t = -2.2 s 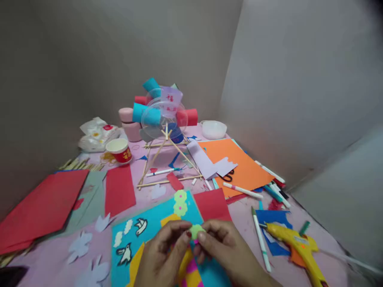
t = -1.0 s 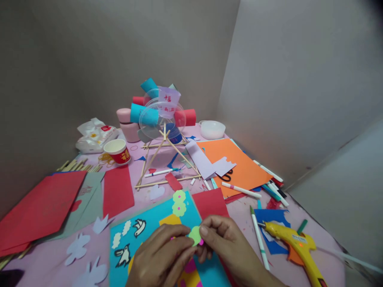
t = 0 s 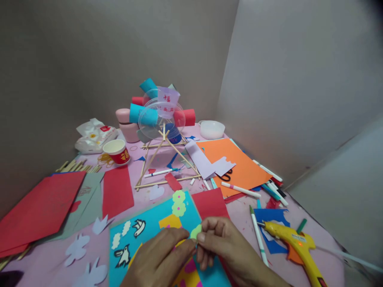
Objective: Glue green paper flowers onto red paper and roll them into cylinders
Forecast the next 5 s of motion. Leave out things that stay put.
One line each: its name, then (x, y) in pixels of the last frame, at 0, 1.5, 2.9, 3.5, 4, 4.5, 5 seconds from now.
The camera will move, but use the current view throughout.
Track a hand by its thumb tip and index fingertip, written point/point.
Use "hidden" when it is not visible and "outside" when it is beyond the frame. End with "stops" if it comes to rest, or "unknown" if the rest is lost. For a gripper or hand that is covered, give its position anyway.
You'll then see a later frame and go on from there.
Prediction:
green paper flower: (196, 233) (190, 235) (188, 243) (184, 246) (183, 243) (185, 241) (186, 243)
left hand: (182, 258)/(194, 247) (182, 230)/(191, 230) (185, 230)/(188, 241) (183, 226)/(182, 242) (181, 225)/(182, 240) (180, 231)/(187, 228) (181, 236)/(189, 225)
right hand: (195, 233)/(198, 243) (189, 240)/(192, 249) (188, 237)/(189, 245) (184, 243)/(186, 250) (180, 256)/(180, 245) (189, 229)/(186, 244) (179, 250)/(181, 246)

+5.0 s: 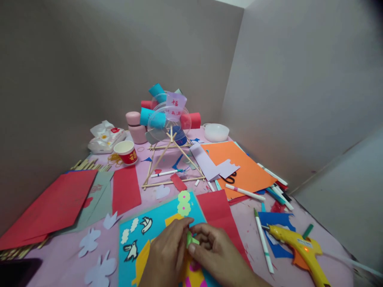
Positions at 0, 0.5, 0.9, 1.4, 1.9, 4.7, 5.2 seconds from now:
blue card with yellow building picture: (171, 248) (171, 248) (171, 248) (171, 248) (175, 262) (193, 250) (176, 261)
green paper flower: (191, 240) (194, 233) (193, 235) (187, 231) (131, 222) outside outside
left hand: (187, 233)/(194, 223) (194, 228)/(192, 217) (194, 227)/(191, 217) (188, 226)/(183, 213) (140, 214)/(135, 201) (143, 263)/(160, 233) (135, 286)/(149, 253)
right hand: (186, 245)/(186, 243) (195, 223)/(192, 238) (195, 225)/(196, 237) (204, 214)/(204, 226) (205, 228)/(208, 226) (238, 216)/(231, 213) (214, 227)/(208, 214)

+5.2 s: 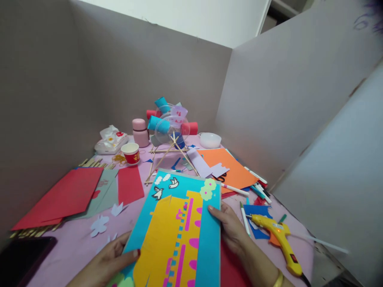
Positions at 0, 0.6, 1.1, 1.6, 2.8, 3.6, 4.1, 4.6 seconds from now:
blue card with yellow building picture: (177, 235) (157, 224) (153, 214) (153, 214) (159, 214) stops
green paper flower: (210, 184) (181, 177) (171, 181) (176, 187) (178, 189) (178, 189) (178, 188) (176, 186)
left hand: (147, 246)/(155, 230) (176, 179)/(178, 169) (166, 175)/(168, 166) (168, 181)/(175, 181) (173, 183)/(174, 185) (174, 182)/(176, 187) (175, 184)/(176, 189) (176, 182)/(178, 185)
right hand: (208, 206)/(203, 200) (180, 205)/(176, 197) (171, 201)/(170, 204) (175, 190)/(171, 194) (177, 194)/(168, 187) (179, 193)/(170, 192) stops

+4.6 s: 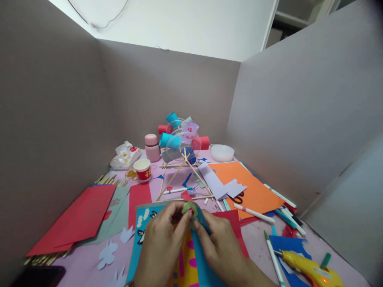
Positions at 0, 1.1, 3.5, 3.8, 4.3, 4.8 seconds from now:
blue card with yellow building picture: (174, 256) (178, 272) (226, 242) (218, 244) (210, 252) (196, 252)
green paper flower: (190, 210) (192, 227) (107, 212) (114, 226) (125, 219) (128, 218)
left hand: (190, 210)/(192, 212) (198, 226)/(201, 224) (110, 221)/(118, 213) (112, 226)/(118, 228) (122, 220)/(123, 224) (160, 218)/(162, 215)
right hand: (196, 223)/(185, 221) (197, 227)/(195, 212) (246, 207)/(233, 202) (237, 216)/(223, 222) (228, 215)/(218, 217) (227, 215)/(217, 210)

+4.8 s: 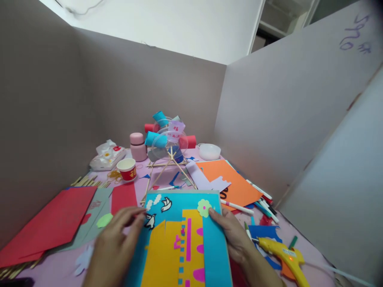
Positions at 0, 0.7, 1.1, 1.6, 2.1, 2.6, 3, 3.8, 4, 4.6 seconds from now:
blue card with yellow building picture: (178, 247) (171, 258) (167, 260) (166, 261) (166, 261) (167, 262) (167, 262) (163, 262) stops
green paper flower: (204, 208) (190, 223) (192, 227) (189, 228) (191, 229) (189, 234) stops
left hand: (143, 217)/(145, 214) (190, 223)/(190, 222) (187, 225)/(189, 233) (186, 228)/(188, 227) (185, 231)/(190, 226) (186, 231)/(193, 232) (185, 231)/(189, 233) (185, 232)/(190, 234) stops
right hand: (208, 210)/(200, 206) (195, 235)/(186, 224) (195, 240)/(184, 229) (194, 238)/(184, 229) (194, 237)/(185, 231) (193, 242)/(182, 235) (193, 242)/(182, 234) (197, 246)/(184, 227) (196, 248)/(184, 226) (194, 242)/(183, 229)

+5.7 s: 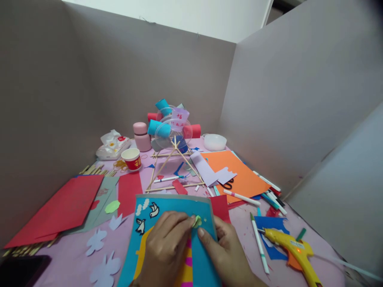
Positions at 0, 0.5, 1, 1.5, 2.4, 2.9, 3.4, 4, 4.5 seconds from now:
green paper flower: (196, 222) (195, 222) (196, 218) (194, 222) (192, 220) (192, 221) (189, 220) (196, 212) (195, 213)
left hand: (187, 227)/(196, 223) (190, 223)/(195, 225) (191, 222)/(193, 220) (187, 224)/(191, 227) (191, 221)/(194, 225) (190, 221)/(194, 224) (192, 219)/(191, 231) (196, 228)/(199, 210) (193, 224)/(197, 210)
right hand: (197, 230)/(189, 221) (197, 231)/(188, 223) (197, 228)/(189, 220) (197, 233)/(186, 222) (197, 229)/(186, 219) (198, 230)/(186, 216) (196, 232)/(187, 225) (200, 225)/(195, 215) (202, 228)/(195, 209)

